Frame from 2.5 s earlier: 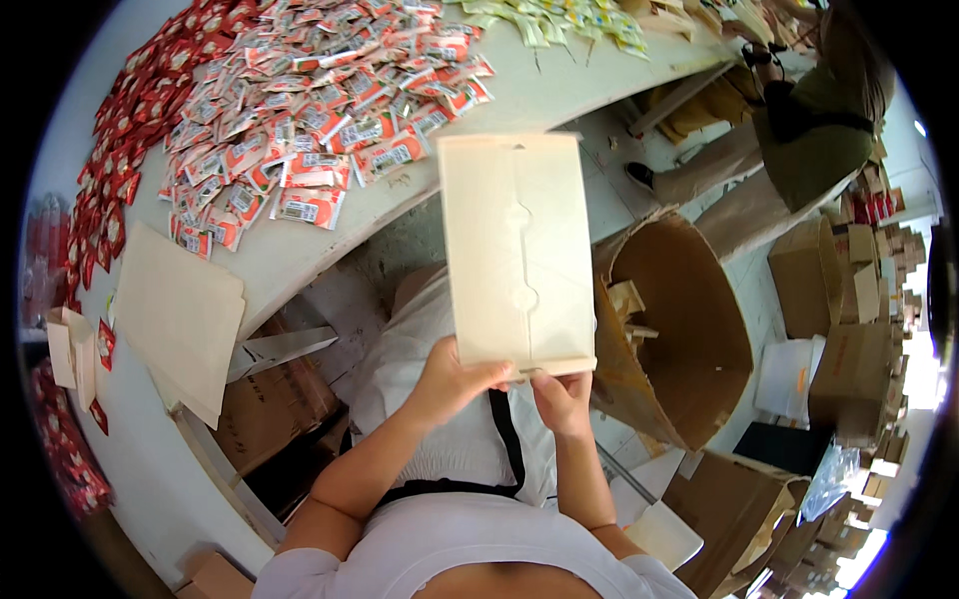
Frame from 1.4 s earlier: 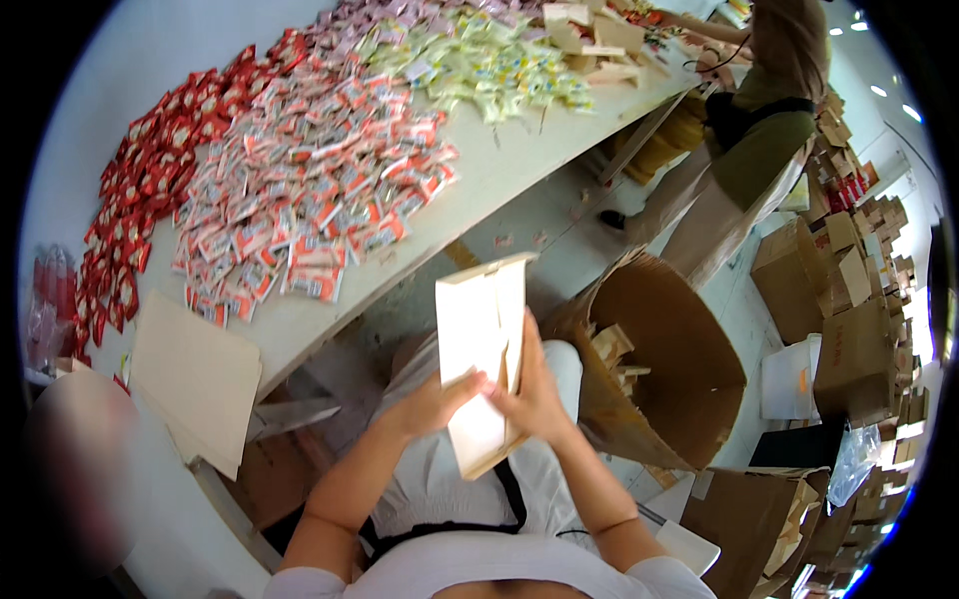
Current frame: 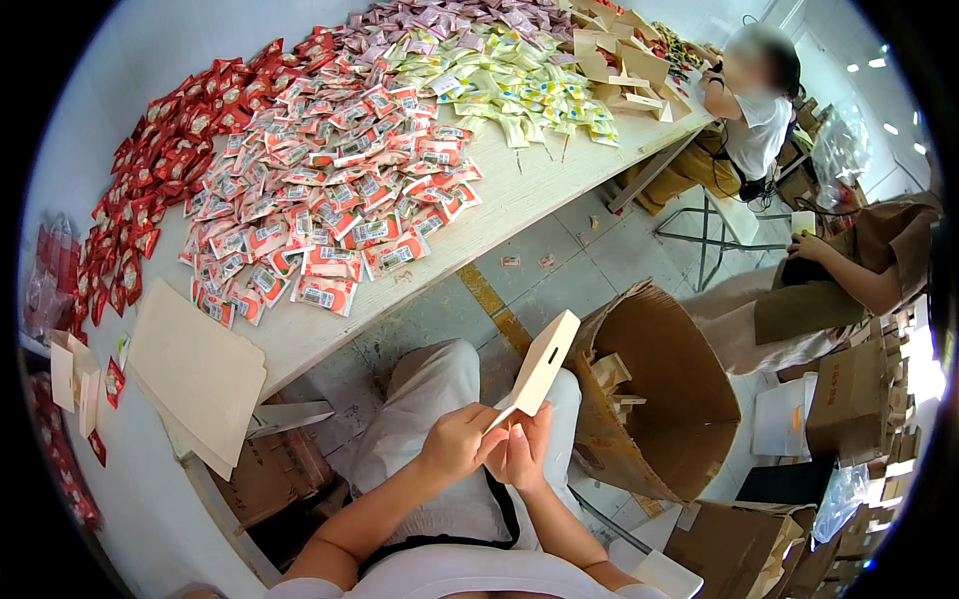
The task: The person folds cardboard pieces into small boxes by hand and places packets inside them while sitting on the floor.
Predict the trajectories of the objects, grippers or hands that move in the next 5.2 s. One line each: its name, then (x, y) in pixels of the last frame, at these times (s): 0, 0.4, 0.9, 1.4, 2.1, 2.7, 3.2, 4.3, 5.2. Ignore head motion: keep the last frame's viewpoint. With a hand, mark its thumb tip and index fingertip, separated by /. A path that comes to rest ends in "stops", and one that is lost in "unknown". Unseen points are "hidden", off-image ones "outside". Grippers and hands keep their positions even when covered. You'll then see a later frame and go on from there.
cream cardboard folding box: (536, 374) (548, 377) (559, 382) (561, 386) (518, 360) (491, 374) (477, 385) (460, 404) (465, 412)
left hand: (507, 430)/(501, 416) (516, 426)/(515, 393) (525, 430)/(522, 391) (522, 431)/(524, 389) (519, 447)/(487, 353) (468, 463)/(463, 326) (450, 462)/(454, 326) (409, 382)/(473, 347) (428, 355)/(471, 367)
right hand: (511, 428)/(518, 399) (509, 426)/(521, 395) (510, 424)/(512, 400) (511, 423)/(512, 399) (504, 399)/(500, 388) (478, 403)/(467, 403) (473, 414)/(461, 408) (444, 459)/(447, 437) (448, 467)/(438, 432)

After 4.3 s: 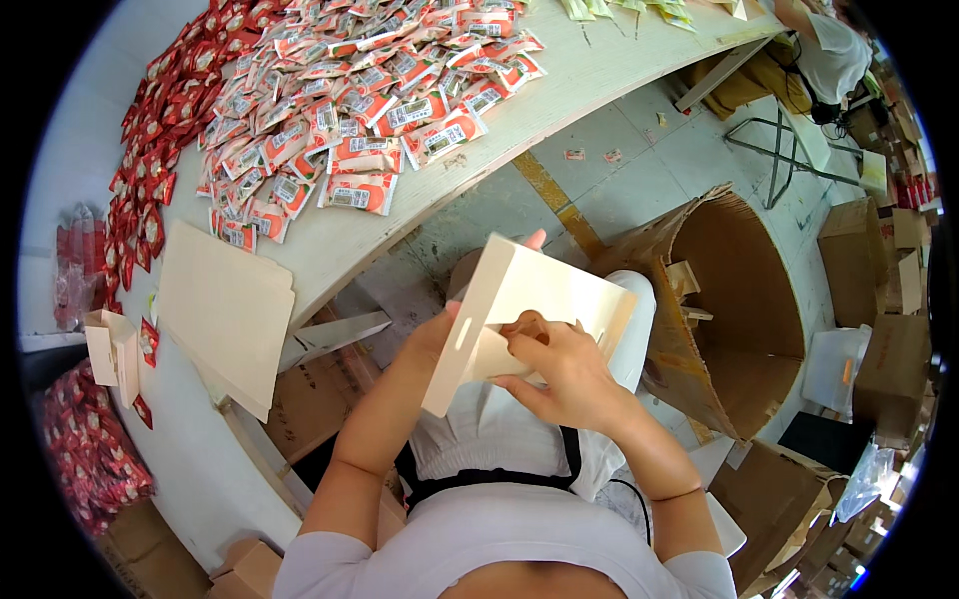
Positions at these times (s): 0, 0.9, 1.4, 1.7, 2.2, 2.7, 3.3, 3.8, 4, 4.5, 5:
cream cardboard folding box: (527, 317) (532, 325) (567, 317) (554, 315) (548, 298) (551, 295) (562, 306) (587, 297) (608, 278) (615, 334) (622, 331)
left hand: (466, 294)/(541, 248) (488, 258)/(539, 272) (487, 315)/(539, 260) (506, 328)/(527, 249) (550, 352)/(511, 252) (537, 337)/(504, 264) (576, 341)/(578, 289) (564, 329)/(556, 284) (546, 327)/(539, 263) (562, 357)/(556, 294) (574, 357)/(539, 271)
right hand: (507, 385)/(511, 358) (511, 392)/(501, 352) (529, 389)/(520, 332) (545, 381)/(537, 337) (588, 364)/(600, 343) (578, 341)/(578, 343) (572, 325)/(574, 309) (599, 334)/(645, 303) (658, 382)/(720, 287) (643, 376)/(644, 309) (723, 372)/(706, 298)

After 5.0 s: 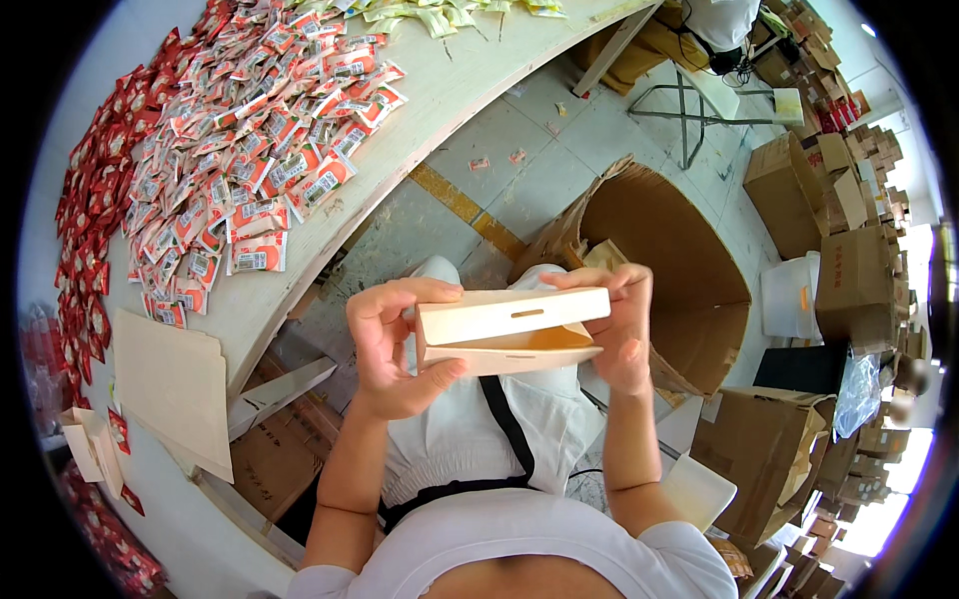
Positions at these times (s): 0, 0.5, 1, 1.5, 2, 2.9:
cream cardboard folding box: (509, 331) (493, 345) (497, 349) (483, 347) (522, 351) hidden
left hand: (469, 366)/(412, 293) (465, 351)/(448, 290) (455, 329)/(436, 273) (459, 319)/(456, 321) (500, 332)/(495, 311) (228, 435)/(196, 420)
right hand: (629, 347)/(602, 277) (534, 345)/(519, 312) (575, 356)/(534, 318) (533, 322)/(519, 322) (576, 331)/(560, 328) (589, 298)/(598, 280)

